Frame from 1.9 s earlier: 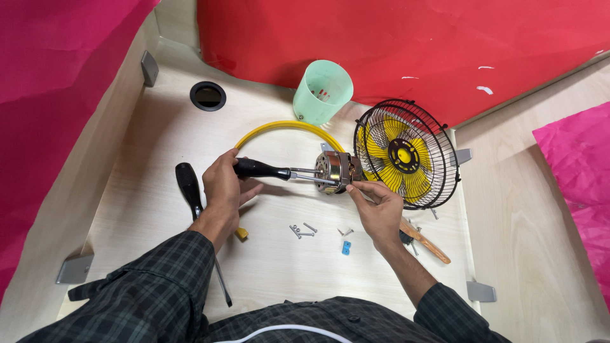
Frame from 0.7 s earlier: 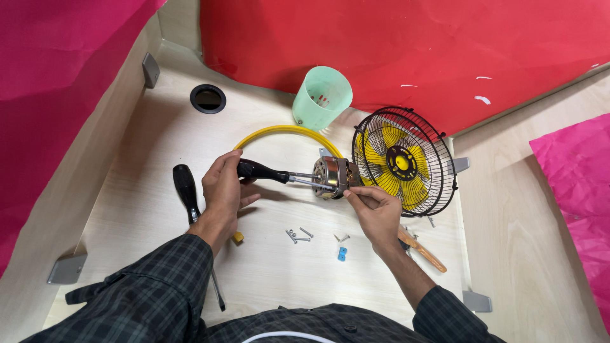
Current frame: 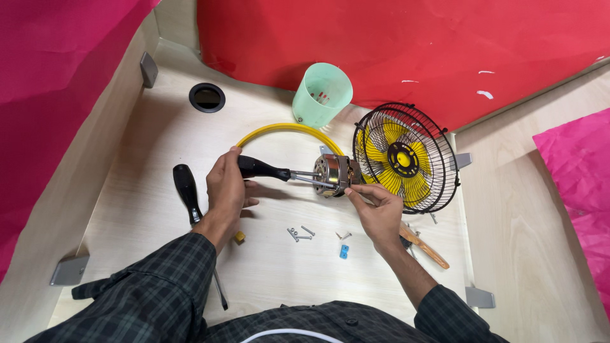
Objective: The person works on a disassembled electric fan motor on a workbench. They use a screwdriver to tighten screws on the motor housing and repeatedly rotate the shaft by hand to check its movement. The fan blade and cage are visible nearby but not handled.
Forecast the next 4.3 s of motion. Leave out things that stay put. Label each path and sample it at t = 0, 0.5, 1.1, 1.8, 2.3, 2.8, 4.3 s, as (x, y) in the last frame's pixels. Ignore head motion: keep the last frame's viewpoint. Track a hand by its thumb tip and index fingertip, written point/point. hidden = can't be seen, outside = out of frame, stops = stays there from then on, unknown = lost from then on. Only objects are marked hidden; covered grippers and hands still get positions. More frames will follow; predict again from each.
black-handled Phillips screwdriver: (273, 171) (271, 176) (271, 173) (305, 220) (310, 213) (307, 213) (289, 213)
left hand: (237, 156)/(241, 157) (239, 155)/(249, 166) (229, 151)/(246, 161) (293, 161)/(307, 173) (296, 160)/(310, 172) (315, 176)/(305, 175) (281, 186)/(256, 177)

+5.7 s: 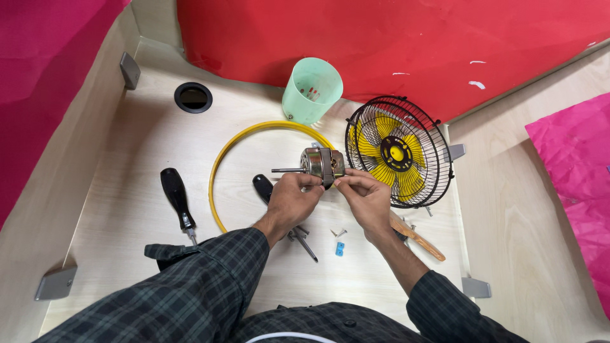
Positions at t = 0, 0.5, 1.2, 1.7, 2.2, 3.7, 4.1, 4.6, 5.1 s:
black-handled Phillips screwdriver: (282, 215) (282, 215) (282, 215) (282, 215) (282, 215) (270, 195) (256, 171) stops
left hand: (322, 189)/(320, 184) (319, 186)/(319, 185) (317, 188)/(319, 186) (318, 188)/(319, 184) (311, 184)/(314, 184) (250, 173)/(246, 179) (231, 148)/(227, 151) (236, 148)/(233, 152) (235, 150)/(231, 153)

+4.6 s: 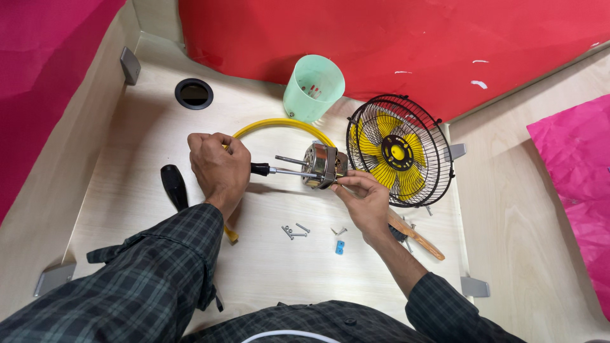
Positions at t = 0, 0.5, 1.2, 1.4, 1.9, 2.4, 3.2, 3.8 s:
left hand: (238, 145)/(235, 150) (238, 148)/(234, 151) (240, 154)/(215, 145) (241, 153)/(203, 145) (235, 149)/(228, 152) stops

